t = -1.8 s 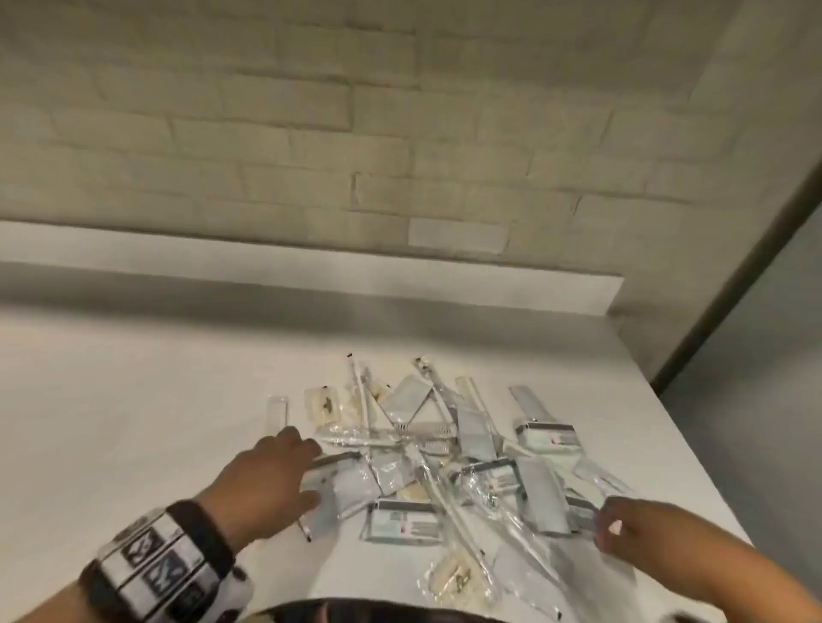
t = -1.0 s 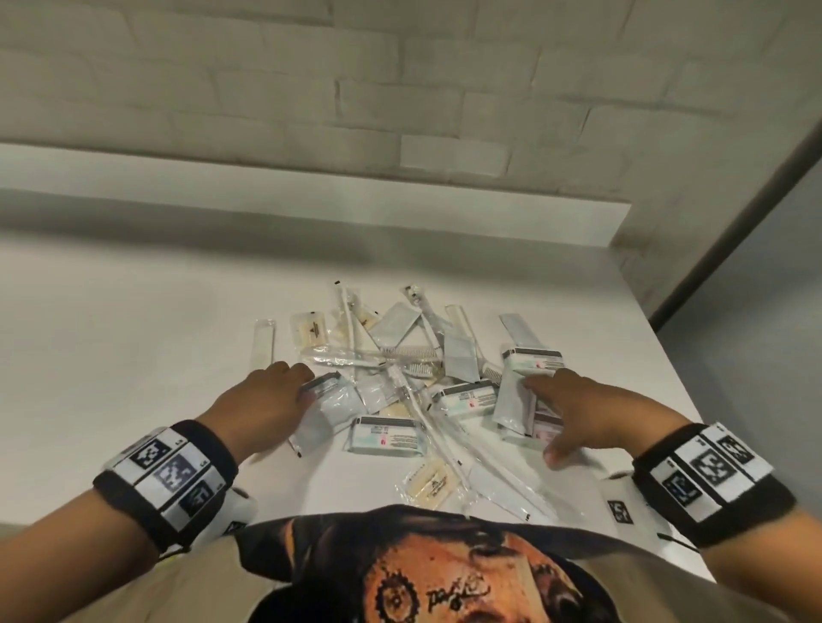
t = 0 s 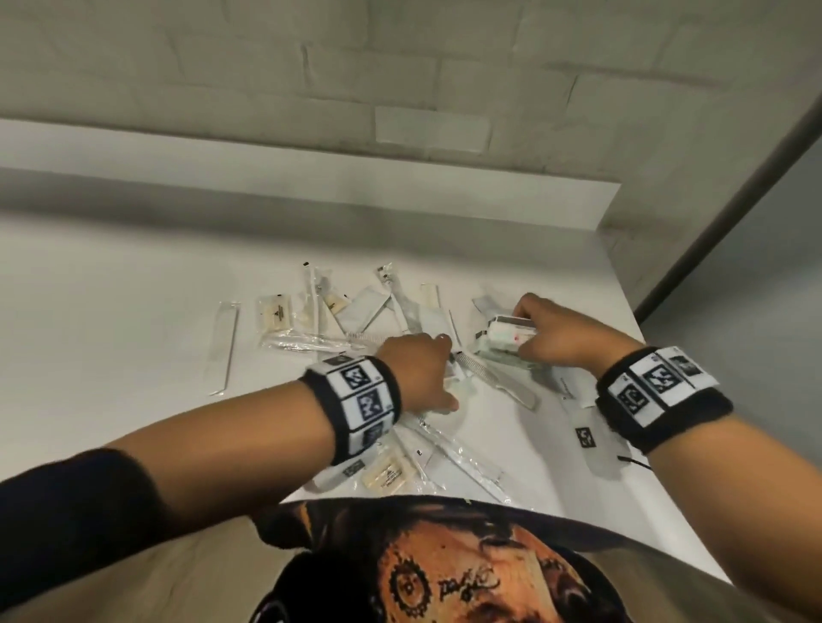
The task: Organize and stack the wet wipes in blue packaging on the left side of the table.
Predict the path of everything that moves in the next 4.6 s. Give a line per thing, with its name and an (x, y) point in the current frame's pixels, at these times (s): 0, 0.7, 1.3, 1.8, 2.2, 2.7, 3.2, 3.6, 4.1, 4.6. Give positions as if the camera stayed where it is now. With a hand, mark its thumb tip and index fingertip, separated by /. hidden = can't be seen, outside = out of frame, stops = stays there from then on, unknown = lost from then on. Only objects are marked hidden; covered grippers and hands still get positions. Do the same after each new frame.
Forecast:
blue wet wipes pack: (276, 337) (252, 305) (238, 323) (212, 301) (176, 325) (155, 322) (155, 322) (138, 334) (126, 360) (126, 360)
blue wet wipes pack: (452, 370) (265, 314) (257, 340) (253, 319) (227, 345) (233, 362) (264, 370) (267, 346) (236, 340) (233, 347)
blue wet wipes pack: (511, 331) (366, 395) (340, 393) (237, 434) (295, 309) (294, 291) (321, 292) (321, 292) (277, 301) (235, 309)
blue wet wipes pack: (498, 344) (369, 409) (343, 406) (239, 448) (291, 322) hidden hidden hidden hidden hidden
blue wet wipes pack: (347, 422) (347, 422) (348, 418) (240, 461) (280, 332) hidden hidden hidden hidden hidden
left hand: (459, 398)/(447, 355) (269, 324)/(247, 281) (261, 344)/(244, 319) (240, 334)/(247, 281) (193, 360)/(220, 317) (203, 312)/(217, 316) (197, 314)/(217, 312) (195, 329)/(202, 326) (208, 336)/(219, 309) (209, 335)/(202, 323)
right hand: (520, 352)/(516, 326) (374, 427)/(359, 390) (353, 408)/(346, 375) (245, 460)/(236, 418) (286, 338)/(307, 309) (278, 317)/(293, 261) (261, 338)/(275, 351) (266, 360)/(273, 339) (275, 304)/(295, 259) (222, 309)/(233, 297)

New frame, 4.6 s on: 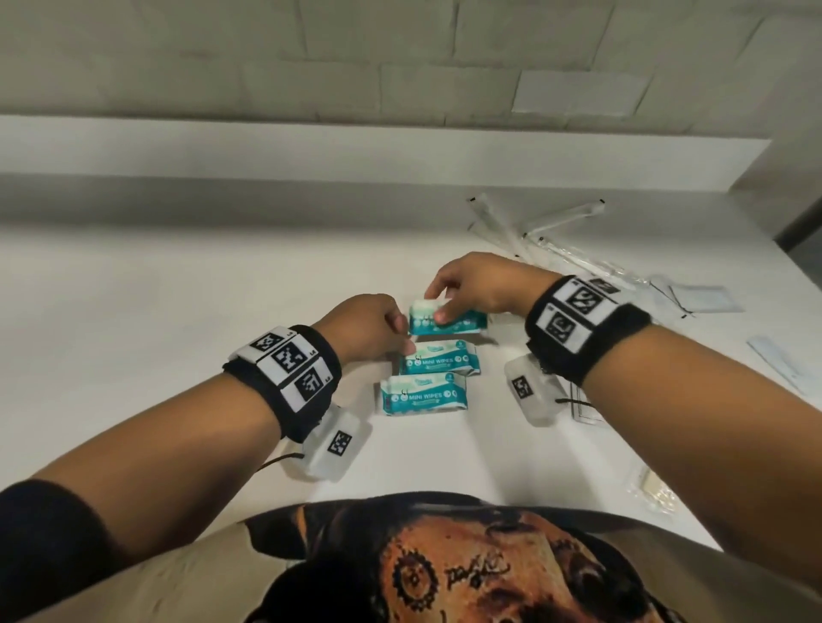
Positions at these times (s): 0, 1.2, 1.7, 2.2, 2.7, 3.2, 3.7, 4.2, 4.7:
blue wet wipes pack: (441, 358) (425, 367) stops
blue wet wipes pack: (447, 317) (428, 334) stops
blue wet wipes pack: hidden (537, 305) (444, 296) (439, 307) (438, 313) (438, 315) (436, 313) (435, 312) (428, 314)
blue wet wipes pack: hidden (500, 273) (500, 273) (500, 273) (514, 328) (455, 261) (441, 288) (432, 286) (424, 289)
left hand: (415, 348)/(403, 335) (413, 324)/(419, 320) (413, 326)/(395, 306) (425, 304)/(425, 282) (423, 320)/(432, 300) (422, 319)/(431, 301) (420, 321)/(427, 290) (423, 320)/(419, 294) (421, 321)/(415, 298)
right hand: (434, 319)/(432, 303) (543, 317)/(532, 274) (444, 285)/(431, 277) (503, 260)/(503, 247) (509, 311)/(507, 319) (465, 279)/(457, 247) (507, 281)/(487, 278) (470, 296)/(445, 278) (439, 310)/(425, 288)

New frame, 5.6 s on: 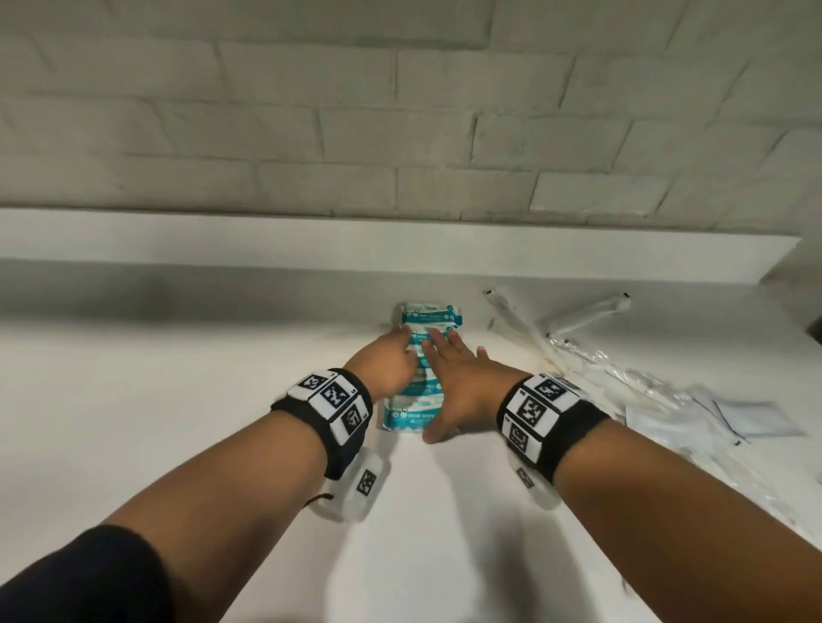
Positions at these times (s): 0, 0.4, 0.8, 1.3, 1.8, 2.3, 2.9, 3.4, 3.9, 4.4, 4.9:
blue wet wipes pack: (411, 415) (414, 356) (422, 356) (422, 356) (415, 348) (423, 355) (422, 354) stops
blue wet wipes pack: (419, 387) (421, 333) (420, 329) (420, 329) (411, 325) (422, 329) stops
blue wet wipes pack: (423, 361) (421, 313) (420, 307) (420, 307) (409, 304) (419, 306) stops
blue wet wipes pack: (429, 337) (421, 290) stops
blue wet wipes pack: (432, 315) (422, 271) (423, 269) (421, 269) (419, 266) (421, 269) stops
wrapped toothbrush: (588, 313) (588, 313) (588, 313) (588, 313) (588, 313) (588, 313) (588, 313) (588, 313) (588, 313) (588, 313) (612, 344)
left hand: (411, 349)/(414, 335) (414, 299)/(413, 284) (395, 266)/(415, 285) (396, 261)/(421, 282) (392, 266)/(422, 284) (399, 253)/(421, 279) (392, 275)/(428, 291) (389, 278)/(428, 292) (393, 257)/(423, 284) (410, 264)/(419, 278) (529, 370)/(530, 339)
right hand: (429, 436)/(425, 339) (424, 375)/(418, 296) (450, 263)/(452, 275) (441, 265)/(438, 275) (419, 364)/(419, 298) (436, 307)/(435, 284) (440, 326)/(445, 339) (441, 353)/(438, 302) (444, 300)/(437, 283) (471, 293)/(469, 269) (623, 400)/(592, 368)

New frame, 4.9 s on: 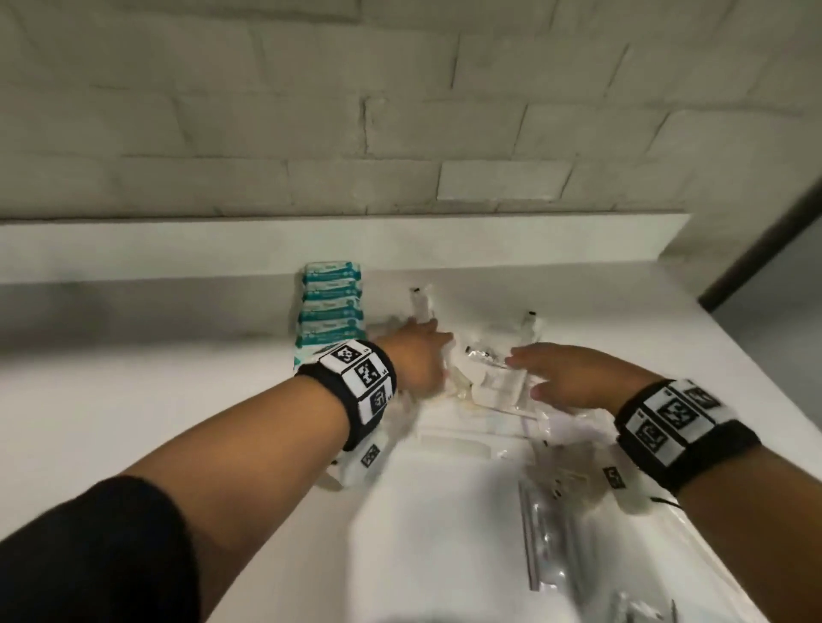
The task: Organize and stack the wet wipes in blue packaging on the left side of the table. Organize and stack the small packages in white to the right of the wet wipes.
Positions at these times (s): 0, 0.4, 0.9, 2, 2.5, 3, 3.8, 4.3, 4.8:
bunch of small white packets: hidden hidden hidden hidden hidden hidden (679, 382) (663, 383) (644, 390)
small white printed packet: (545, 536) (545, 536) (545, 536) (545, 536) (546, 548) (569, 547) (589, 381) (610, 391) (613, 401)
small white packet: hidden (599, 442) (596, 455) (692, 533) (674, 530) (704, 542) hidden hidden hidden
wrapped toothbrush: (529, 331) (609, 382) (593, 357) (593, 357) (593, 357) (593, 357) hidden hidden hidden
wrapped white comb: (465, 446) (504, 448) (561, 451) (636, 465) stops
left hand: (442, 371)/(445, 337) (498, 441)/(482, 449) (561, 509)/(512, 502) (514, 482)/(483, 429) (577, 549)/(527, 525) (594, 546)/(577, 534) (592, 397)/(611, 391) (623, 407)/(619, 371) (619, 414)/(612, 380)
right hand: (535, 391)/(507, 360) (666, 416)/(631, 419) (615, 464)/(584, 423) outside (672, 500)/(638, 479) (684, 503)/(674, 517) (689, 391)/(687, 381) (679, 408)/(662, 368) (666, 408)/(637, 369)

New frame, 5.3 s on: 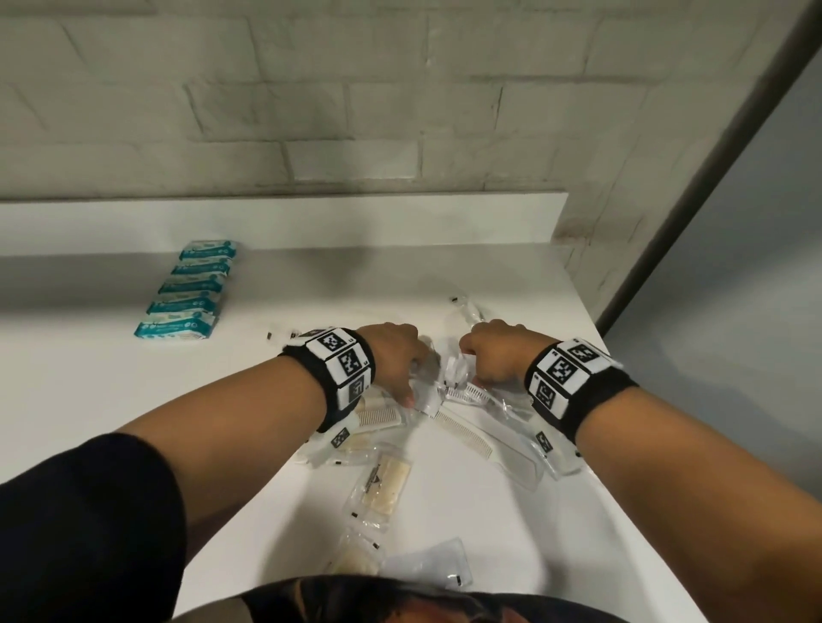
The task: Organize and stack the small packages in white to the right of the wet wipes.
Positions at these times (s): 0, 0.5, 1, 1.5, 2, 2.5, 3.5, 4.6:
bunch of small white packets: (459, 369) (477, 314) (469, 300) (361, 298) (235, 352) (233, 376) (200, 347) (186, 318)
small white printed packet: (425, 385) (425, 376) (416, 338) hidden hidden hidden hidden hidden
left hand: (417, 403)/(419, 375) (422, 401)/(415, 380) (415, 310)/(412, 319) (305, 235)/(345, 228) (253, 368)/(275, 344) (246, 405)/(236, 399) (217, 321)/(252, 328) (208, 305)/(235, 307)
right hand: (482, 374)/(475, 364) (458, 313)/(459, 296) (444, 276)/(447, 271) (341, 285)/(343, 257) (275, 317)/(279, 341) (336, 404)/(314, 362) (220, 334)/(200, 328) (283, 333)/(280, 310)

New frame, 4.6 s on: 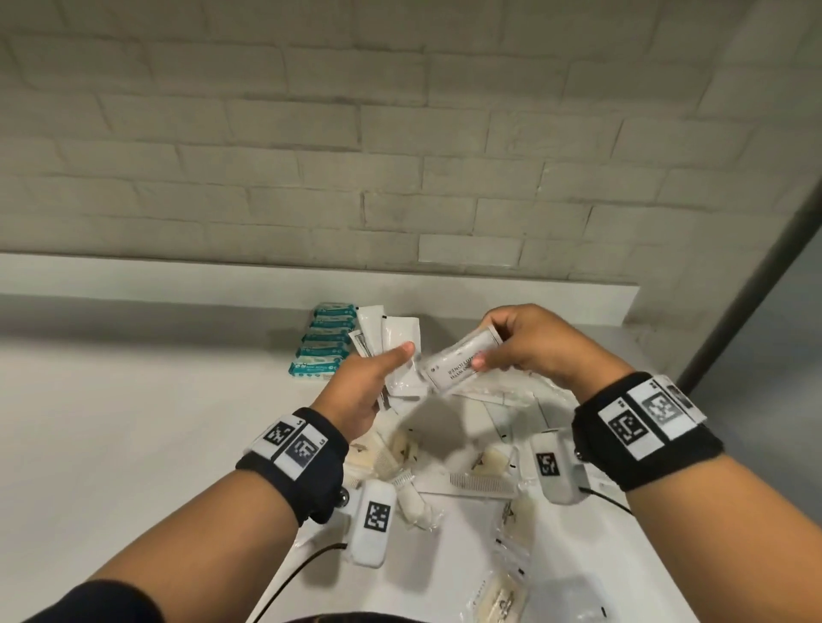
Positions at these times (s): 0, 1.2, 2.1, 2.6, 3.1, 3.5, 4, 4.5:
bunch of small white packets: (392, 353) (433, 350) (436, 358) (411, 372) (416, 359) (509, 356) (481, 333) (446, 371)
left hand: (420, 344)/(417, 349) (455, 364)/(461, 347) (446, 380)/(450, 362) (421, 333)/(443, 355) (432, 345)/(436, 341) (416, 345)/(415, 327) (426, 332)/(442, 327) (428, 330)/(450, 347)
right hand: (474, 369)/(477, 351) (449, 327)/(454, 301) (450, 376)/(454, 359) (466, 344)/(460, 322) (487, 360)/(470, 344) (501, 353)/(489, 338) (470, 333)/(479, 309) (443, 371)/(439, 348)

